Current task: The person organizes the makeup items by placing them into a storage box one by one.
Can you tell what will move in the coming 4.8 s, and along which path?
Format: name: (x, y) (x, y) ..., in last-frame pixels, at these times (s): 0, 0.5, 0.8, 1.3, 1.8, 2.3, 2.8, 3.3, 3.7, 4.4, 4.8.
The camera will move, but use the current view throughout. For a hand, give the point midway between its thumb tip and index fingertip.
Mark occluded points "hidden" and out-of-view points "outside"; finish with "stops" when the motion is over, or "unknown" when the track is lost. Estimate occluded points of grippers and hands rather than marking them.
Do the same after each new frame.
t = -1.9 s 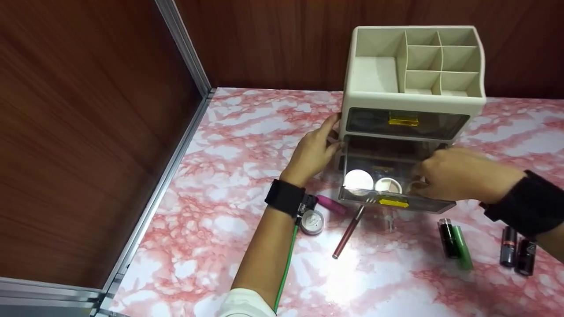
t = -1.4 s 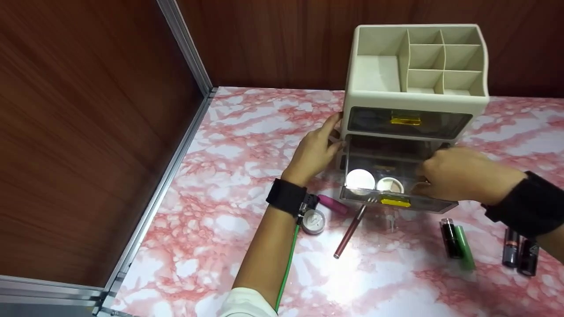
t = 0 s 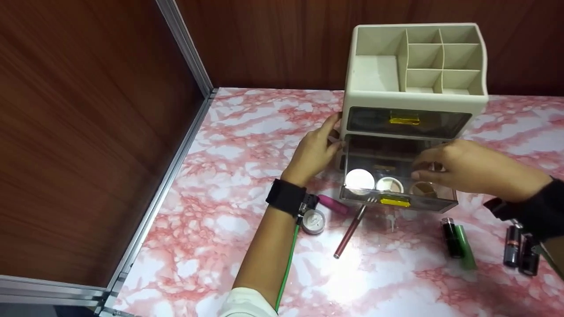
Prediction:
left hand: (346, 125) (346, 125) (346, 126) (346, 126) (346, 126) (345, 126) (342, 148) (339, 194) (333, 214) (327, 222) (330, 222)
right hand: (416, 172) (438, 149) (458, 144) (471, 131) (453, 138) stops

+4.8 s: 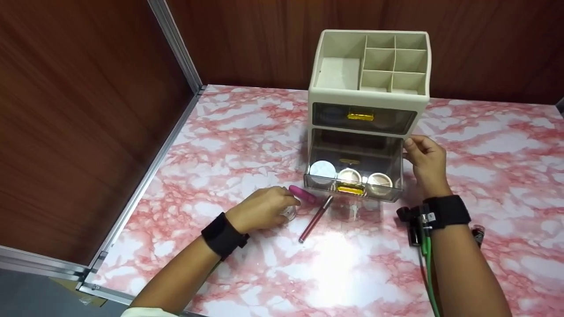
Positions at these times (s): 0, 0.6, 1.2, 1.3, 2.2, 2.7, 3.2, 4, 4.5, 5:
small clear jar of silver powder: (287, 211) (286, 202) (290, 190) (291, 184) (320, 148) (337, 150) (335, 155) hidden hidden hidden
left hand: (296, 210) (300, 200) (304, 187) (305, 183) (335, 148) (349, 150) (345, 152) (341, 153) (338, 154) (336, 149)

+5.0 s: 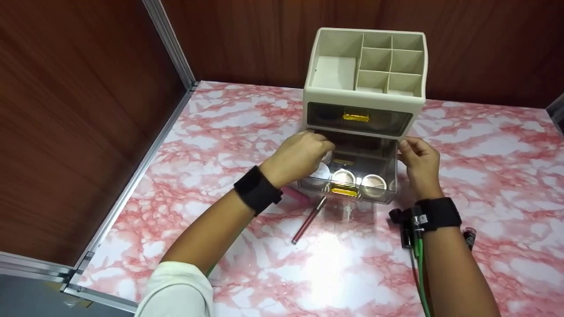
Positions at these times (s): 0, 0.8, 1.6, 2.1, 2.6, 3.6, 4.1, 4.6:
clear drawer with gold handle holding round jars: (348, 170) (348, 170) (348, 170) (349, 169) (349, 170) (350, 167) (350, 159) (351, 152)
left hand: (331, 150) (309, 145) (306, 166) (303, 180) (297, 183) (301, 180) (304, 167) (308, 152)
right hand: (404, 138) (403, 138) (404, 139) (402, 167) (393, 199) (394, 194) (393, 179) (394, 163)

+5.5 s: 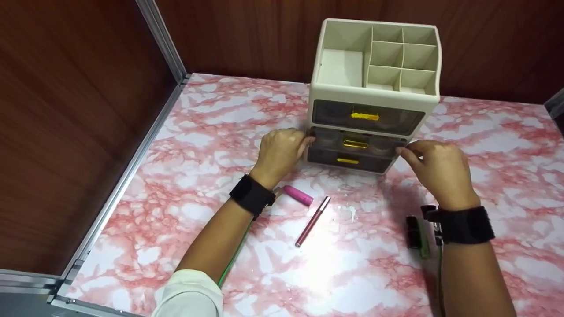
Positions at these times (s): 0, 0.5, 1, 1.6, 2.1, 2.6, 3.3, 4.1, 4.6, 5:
clear plastic drawer with gold handle: (348, 161) (348, 161) (348, 161) (347, 161) (347, 160) (347, 161) (346, 167) (347, 174) (346, 177) (346, 180)
left hand: (311, 139) (310, 138) (315, 127) stops
right hand: (405, 149) (409, 150) (392, 154) (361, 161) (358, 161) (359, 164) (358, 171) (359, 186) (358, 194) (357, 198)

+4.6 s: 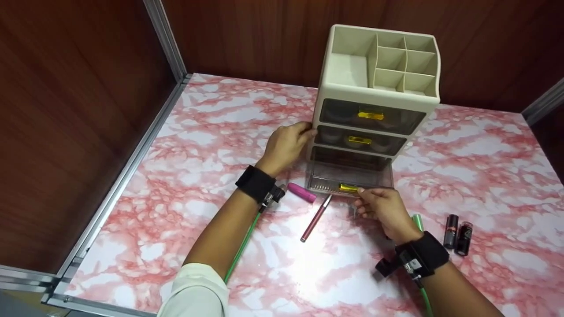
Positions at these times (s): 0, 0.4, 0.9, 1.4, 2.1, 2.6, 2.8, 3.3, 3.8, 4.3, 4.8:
slim red lip pencil with silver cap: (316, 218) (316, 218) (316, 218) (340, 247) (359, 267) (374, 279) (380, 282) (391, 268) (401, 239) (396, 207) (386, 191)
right hand: (360, 190) (360, 194) (360, 203) (360, 203) (372, 227) (363, 282) (368, 292) (384, 290) (399, 253) (404, 216) (395, 197)

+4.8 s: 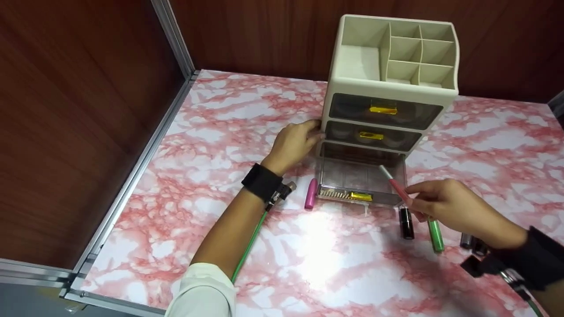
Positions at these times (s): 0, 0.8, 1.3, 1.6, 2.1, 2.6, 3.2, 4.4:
slim red lip pencil with silver cap: (399, 190) (346, 167) (336, 165) (332, 165) (326, 165) stops
right hand: (409, 195) (354, 171) (341, 166) (339, 165) (332, 171) (332, 170) (334, 175) (358, 183)

